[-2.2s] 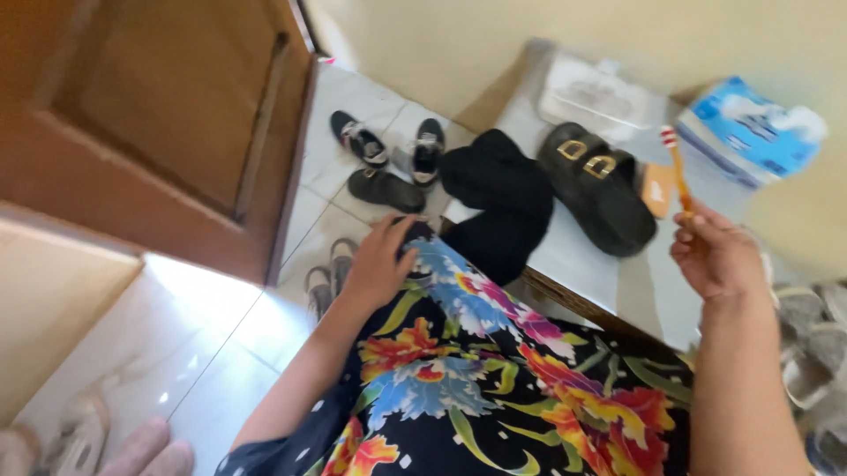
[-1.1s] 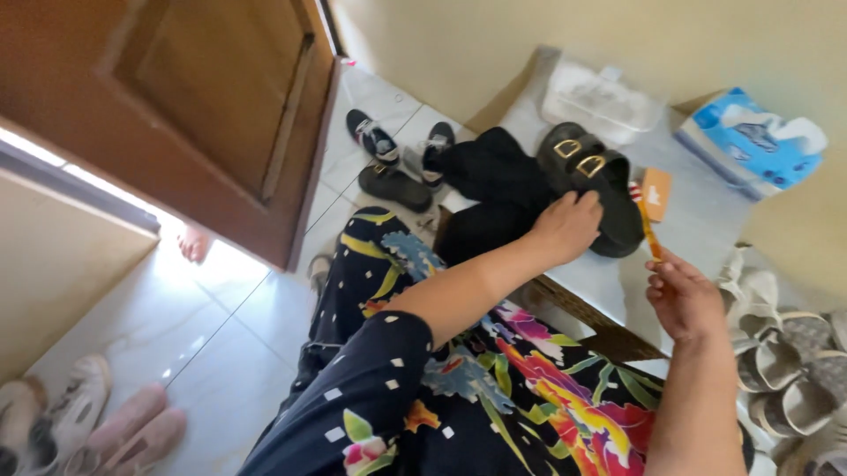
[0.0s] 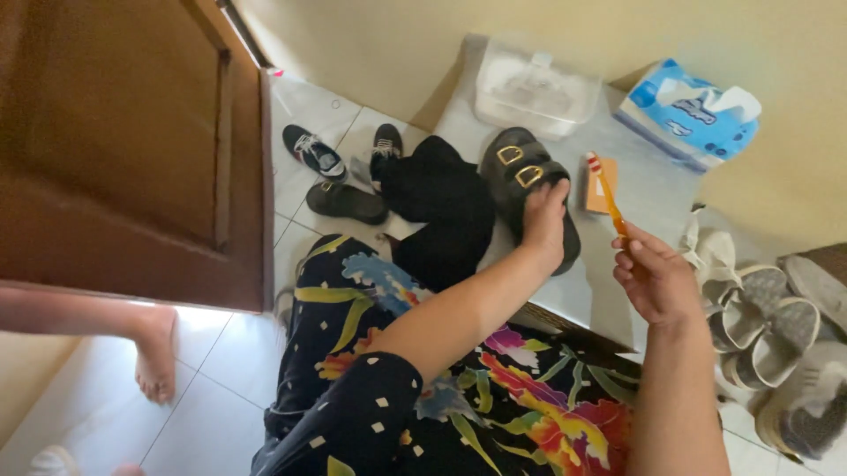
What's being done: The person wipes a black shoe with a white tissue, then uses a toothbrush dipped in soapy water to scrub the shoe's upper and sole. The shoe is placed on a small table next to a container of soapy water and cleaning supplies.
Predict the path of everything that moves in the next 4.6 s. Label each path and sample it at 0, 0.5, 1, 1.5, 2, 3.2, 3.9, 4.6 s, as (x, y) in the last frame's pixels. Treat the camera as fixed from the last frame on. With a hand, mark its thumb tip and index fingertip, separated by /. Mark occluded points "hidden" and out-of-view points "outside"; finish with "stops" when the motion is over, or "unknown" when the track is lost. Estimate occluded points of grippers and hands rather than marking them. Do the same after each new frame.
orange toothbrush: (611, 205) (640, 203) (661, 212) (546, 250) (562, 249) (546, 274) stops
black sandal with gold buckles: (529, 196) (547, 188) (499, 193) (468, 213) (473, 217) (483, 214) (476, 218) (472, 222)
left hand: (564, 181)/(563, 186) (548, 149)/(543, 142) (511, 192)/(481, 218) (474, 214)/(468, 212) (484, 219)/(480, 216) (488, 214)/(485, 204) (485, 217)/(485, 209) (486, 221)/(486, 213)
right hand: (630, 244)/(621, 225) (655, 252)/(649, 229) (671, 265)/(669, 239) (580, 280)/(564, 261) (601, 279)/(586, 262) (577, 299)/(561, 279) (565, 287)/(551, 270) (589, 293)/(571, 275)

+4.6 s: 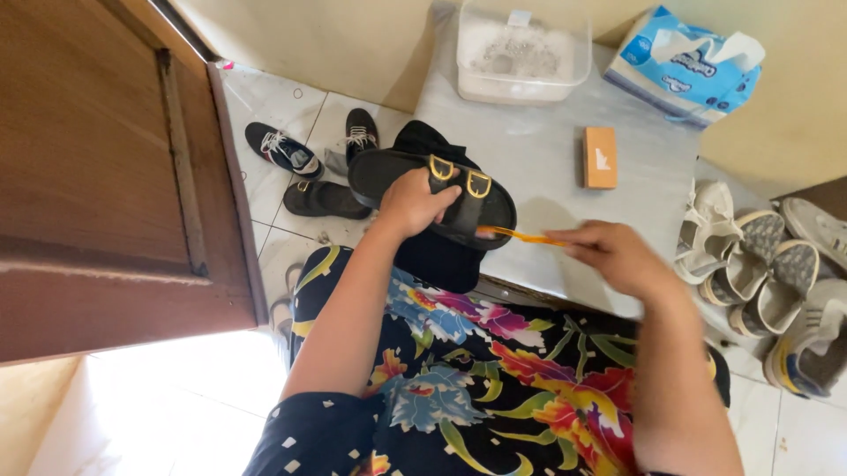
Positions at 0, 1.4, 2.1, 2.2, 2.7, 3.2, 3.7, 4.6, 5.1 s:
orange toothbrush: (524, 238) (491, 232) (505, 237) (525, 235) (547, 221) (540, 212) (539, 252) (502, 209) (488, 227)
left hand: (453, 192)/(453, 184) (461, 190)/(454, 213) (454, 191)/(455, 194) (454, 192)/(456, 190) (453, 193)/(454, 187) (455, 193)/(455, 190) (453, 192)/(463, 184) (451, 158)/(436, 194) (426, 154)/(431, 188)
right hand: (564, 250)/(545, 234) (527, 250)/(509, 233) (546, 257)/(528, 240) (567, 253)/(549, 235) (594, 243)/(579, 224) (579, 239)/(565, 220) (587, 271)/(562, 248) (528, 233)/(513, 214) (516, 244)/(497, 226)

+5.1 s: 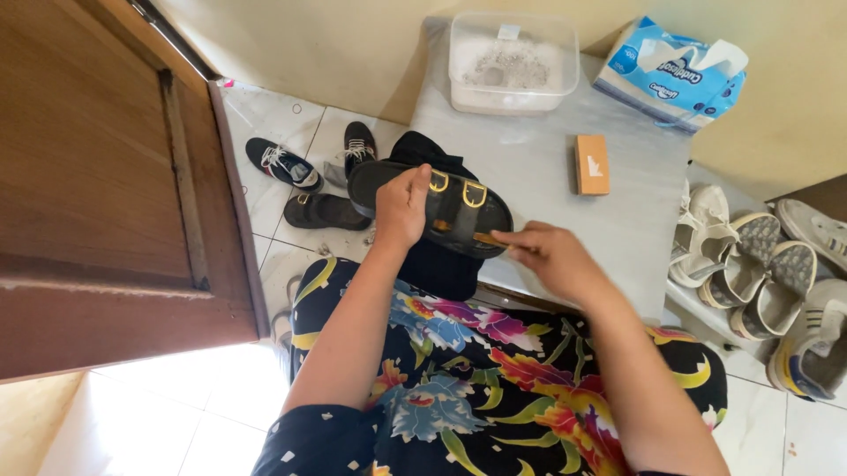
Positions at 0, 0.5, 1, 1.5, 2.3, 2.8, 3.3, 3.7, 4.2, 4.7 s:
orange toothbrush: (484, 238) (494, 220) (508, 205) (513, 208) (488, 220) (530, 234) (542, 249) (526, 223) (511, 225) (518, 234)
left hand: (423, 167)/(428, 200) (420, 167)/(420, 201) (421, 167)/(417, 140) (425, 166)/(437, 161) (423, 165)/(438, 164) stops
right hand: (513, 255)/(493, 237) (519, 234)/(505, 222) (536, 224)/(521, 207) (544, 228)/(529, 211) (512, 241)/(490, 219) (557, 252)/(540, 235) (582, 267)/(567, 252) (544, 244)/(531, 229) stops

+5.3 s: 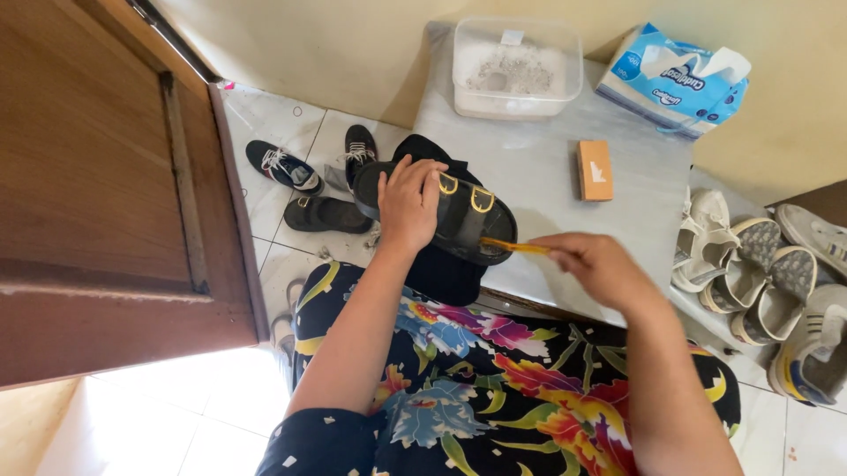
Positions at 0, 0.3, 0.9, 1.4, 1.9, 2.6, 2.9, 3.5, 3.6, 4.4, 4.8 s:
orange toothbrush: (519, 247) (493, 234) (547, 220) (524, 245) (530, 216) (510, 247) (532, 244) (516, 211) (510, 210) (500, 232) (501, 217)
right hand: (547, 253)/(531, 241) (525, 245)/(512, 234) (590, 241)/(577, 225) (557, 257)/(538, 242) (560, 236)/(550, 220) (536, 260)/(523, 247) (570, 261)/(555, 244) (544, 234)/(532, 218) (540, 233)/(529, 219) (519, 254)/(509, 234) (519, 240)/(512, 222)

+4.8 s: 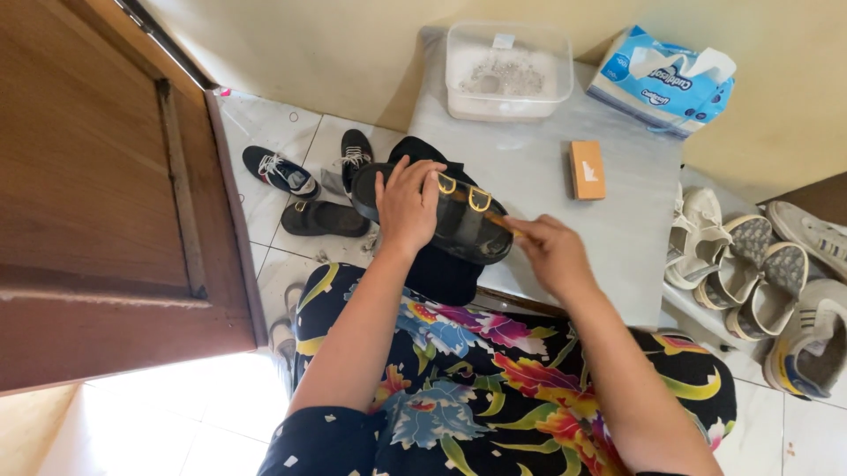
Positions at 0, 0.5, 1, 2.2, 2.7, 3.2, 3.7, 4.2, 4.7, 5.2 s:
orange toothbrush: (495, 218) (487, 237) (493, 211) (536, 222) (553, 233) (567, 261) (578, 251) (482, 246) (662, 260) (547, 136)
black sandal with gold buckles: (433, 212) (432, 214) (432, 213) (439, 211) (442, 209) (446, 214) (442, 220) (410, 136) (381, 120) (399, 126)
black cloth: (443, 262) (443, 262) (443, 262) (443, 262) (443, 262) (443, 262) (443, 262) (443, 262) (518, 333) (510, 264)
left hand: (433, 170)/(443, 170) (433, 171)/(443, 172) (433, 171)/(445, 172) (443, 169)/(454, 170) (448, 171)/(456, 171) (466, 184)/(453, 153) (397, 251)/(395, 187) (403, 210)/(345, 177) (384, 194)/(345, 177) (413, 189)/(358, 179)
right hand: (513, 241)/(505, 223) (498, 251)/(484, 233) (509, 230)/(497, 216) (561, 240)/(554, 223) (583, 254)/(574, 236) (608, 287)/(594, 266) (579, 282)/(566, 277) (489, 283)/(478, 277) (643, 337)/(624, 326) (548, 192)/(545, 182)

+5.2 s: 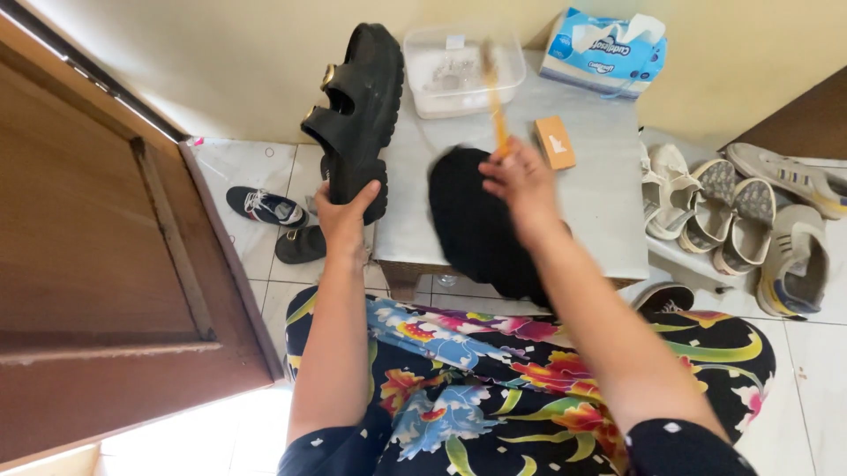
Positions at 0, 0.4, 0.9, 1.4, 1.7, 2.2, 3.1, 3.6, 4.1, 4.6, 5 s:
orange toothbrush: (496, 106) (456, 190) (523, 208) (479, 169) (457, 147) (490, 102) (477, 106) (487, 101) (513, 96) (462, 186) (460, 184)
black sandal with gold buckles: (360, 124) (391, 138) (397, 156) (437, 189) (436, 192) stops
black cloth: (483, 222) (504, 224) (563, 237) (560, 248) stops
left hand: (384, 178)/(332, 182) (397, 189)/(344, 183) (411, 202)/(361, 202) (446, 234)/(401, 220) (454, 231)/(416, 216) (401, 194)/(378, 190) (387, 182)/(376, 182) (388, 181)/(378, 178) (384, 178)/(375, 171) (403, 181)/(395, 166) (402, 183)/(394, 167)
right hand: (508, 157)/(504, 149) (482, 204)/(481, 202) (561, 221)/(562, 218) (501, 194)/(492, 200) (480, 175)/(470, 183) (521, 103)/(508, 102) (505, 102)/(494, 99) (510, 103)/(502, 96) (545, 119)/(532, 100) (509, 219)/(487, 201) (497, 210)/(480, 194)

